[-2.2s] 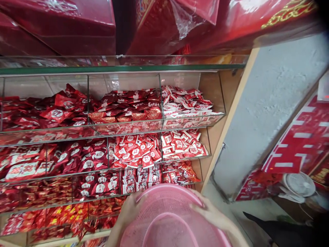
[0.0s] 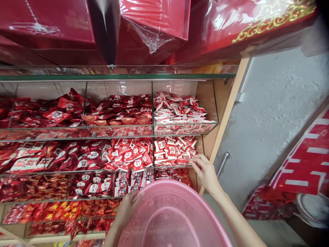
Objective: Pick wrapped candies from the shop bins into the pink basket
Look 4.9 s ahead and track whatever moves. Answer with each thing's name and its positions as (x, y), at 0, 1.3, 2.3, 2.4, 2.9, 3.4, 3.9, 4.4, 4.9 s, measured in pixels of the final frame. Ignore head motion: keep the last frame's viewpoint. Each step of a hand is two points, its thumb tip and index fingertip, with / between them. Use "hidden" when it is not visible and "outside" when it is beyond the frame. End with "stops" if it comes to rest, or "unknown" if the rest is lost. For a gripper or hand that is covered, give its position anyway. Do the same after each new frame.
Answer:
pink plastic basket: (171, 225) outside (172, 232) (172, 233) (172, 235) (171, 241) outside outside (174, 246)
red and white wrapped candy: (184, 161) (163, 221) (167, 213) (166, 212) (166, 212) (164, 213) (168, 216) (163, 220) (165, 221)
red and white wrapped candy: hidden hidden hidden hidden (196, 157) (191, 153) (176, 204) (165, 214) (165, 210)
left hand: (143, 194)/(144, 200) (148, 194)/(146, 202) (148, 191)/(147, 198) (146, 192)/(146, 199) (145, 194)/(144, 201) (144, 194)/(141, 203) (147, 195)/(144, 206) (144, 199)/(139, 209) (143, 199)/(139, 209)
right hand: (192, 161)/(188, 162) (169, 213)/(170, 214) (183, 189)/(174, 182) (191, 177)/(185, 167) (195, 163)/(194, 166) (198, 161)/(197, 161) (185, 203)/(188, 206) (172, 207)/(175, 209) (176, 202)/(175, 210)

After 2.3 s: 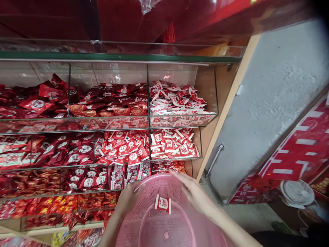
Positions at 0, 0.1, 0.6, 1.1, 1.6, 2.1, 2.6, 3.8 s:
pink plastic basket: (168, 222) (168, 222) (168, 224) (167, 230) (173, 236) (171, 237) (170, 234) (164, 233)
red and white wrapped candy: (163, 204) (162, 203) (162, 203) (160, 204) (164, 206) (159, 211) (161, 211) (158, 211)
red and white wrapped candy: hidden hidden (193, 150) (188, 145) (172, 195) (162, 204) (161, 201) (160, 203)
left hand: (144, 184)/(143, 191) (142, 185)/(142, 192) (141, 187)/(140, 193) (140, 187)/(137, 196) (144, 188)/(140, 198) (140, 191)/(135, 202) (139, 192)/(135, 202) (141, 188)/(138, 198)
right hand: (179, 181)/(170, 175) (188, 169)/(182, 160) (192, 155)/(191, 158) (195, 154)/(194, 153) (181, 194)/(184, 197) (168, 198)/(171, 200) (172, 193)/(171, 200) (185, 191)/(182, 188)

